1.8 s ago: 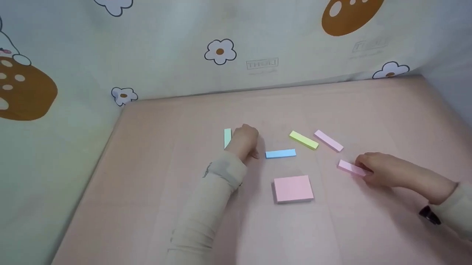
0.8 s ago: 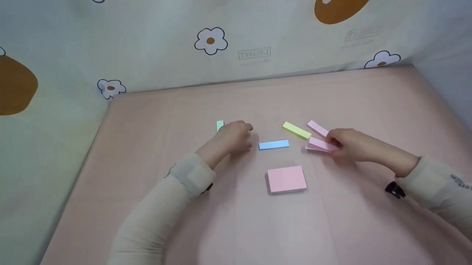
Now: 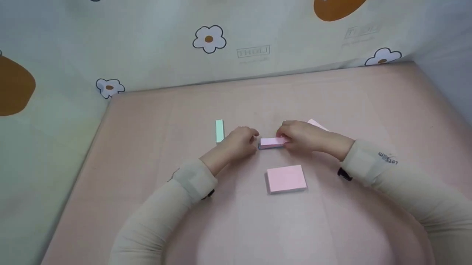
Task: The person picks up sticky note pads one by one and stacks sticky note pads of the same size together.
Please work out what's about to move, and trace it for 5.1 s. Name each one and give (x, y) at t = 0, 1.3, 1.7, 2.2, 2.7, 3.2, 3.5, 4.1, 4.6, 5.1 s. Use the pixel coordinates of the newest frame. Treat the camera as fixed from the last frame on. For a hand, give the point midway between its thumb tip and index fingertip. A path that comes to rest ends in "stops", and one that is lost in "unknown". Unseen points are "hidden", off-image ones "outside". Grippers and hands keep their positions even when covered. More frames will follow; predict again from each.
left hand: (253, 143) (262, 147) (260, 147) (255, 142) (258, 144) (260, 146) (259, 147) (259, 147) (259, 148) (234, 138)
right hand: (279, 142) (284, 144) (284, 145) (289, 135) (287, 141) (285, 144) (285, 145) (284, 144) (285, 143) (306, 126)

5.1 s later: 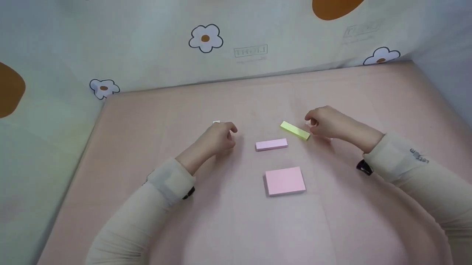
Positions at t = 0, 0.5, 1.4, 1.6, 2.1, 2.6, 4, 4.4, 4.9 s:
narrow yellow sticky note pad: (295, 130) (293, 130) (288, 131) (281, 128) (269, 129) (270, 130) (272, 142) (271, 144) (272, 146)
left hand: (231, 139) (227, 142) (226, 144) (226, 144) (230, 145) (232, 141) (236, 150) stops
right hand: (305, 127) (300, 135) (295, 131) (288, 128) (274, 128) (280, 127) (278, 142) (279, 145) (278, 145)

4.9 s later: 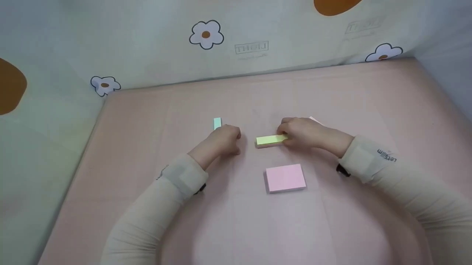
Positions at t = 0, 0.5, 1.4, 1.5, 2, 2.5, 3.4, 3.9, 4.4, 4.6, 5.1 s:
left hand: (236, 147) (242, 146) (256, 146) (255, 147) (254, 147) (254, 147) (254, 147) (254, 147) (250, 147) (251, 147) (254, 148)
right hand: (279, 142) (285, 138) (287, 142) (287, 142) (285, 143) (286, 143) stops

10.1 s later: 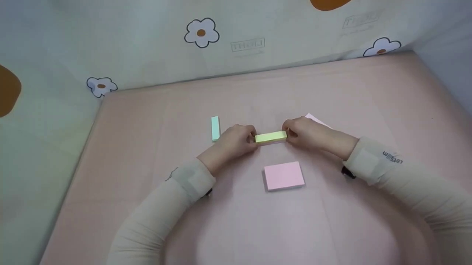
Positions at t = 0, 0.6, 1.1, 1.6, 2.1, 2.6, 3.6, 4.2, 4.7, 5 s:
narrow pale pink sticky note pad: (316, 119) (316, 119) (316, 119) (316, 119) (316, 119) (316, 121) (317, 123) (317, 127) stops
left hand: (254, 144) (254, 143) (254, 143) (253, 144) (253, 144) (234, 137) (200, 154) stops
right hand: (284, 138) (285, 139) (286, 139) (284, 139) (285, 140) (303, 124) (326, 132) stops

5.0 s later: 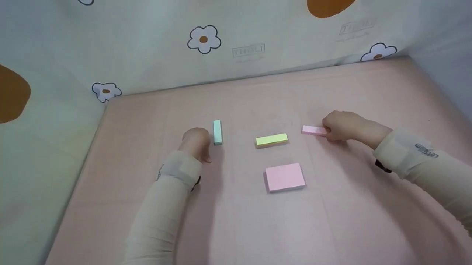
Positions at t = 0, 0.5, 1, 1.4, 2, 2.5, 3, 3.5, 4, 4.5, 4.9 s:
narrow pale pink sticky note pad: (315, 130) (289, 121) (273, 135) stops
left hand: (201, 156) (201, 156) (201, 155) (202, 156) (201, 156) (202, 154) (212, 155) (261, 140) (260, 143) stops
right hand: (326, 135) (297, 124) (280, 136) (279, 139) (279, 139) (279, 139) (290, 135) (282, 138) stops

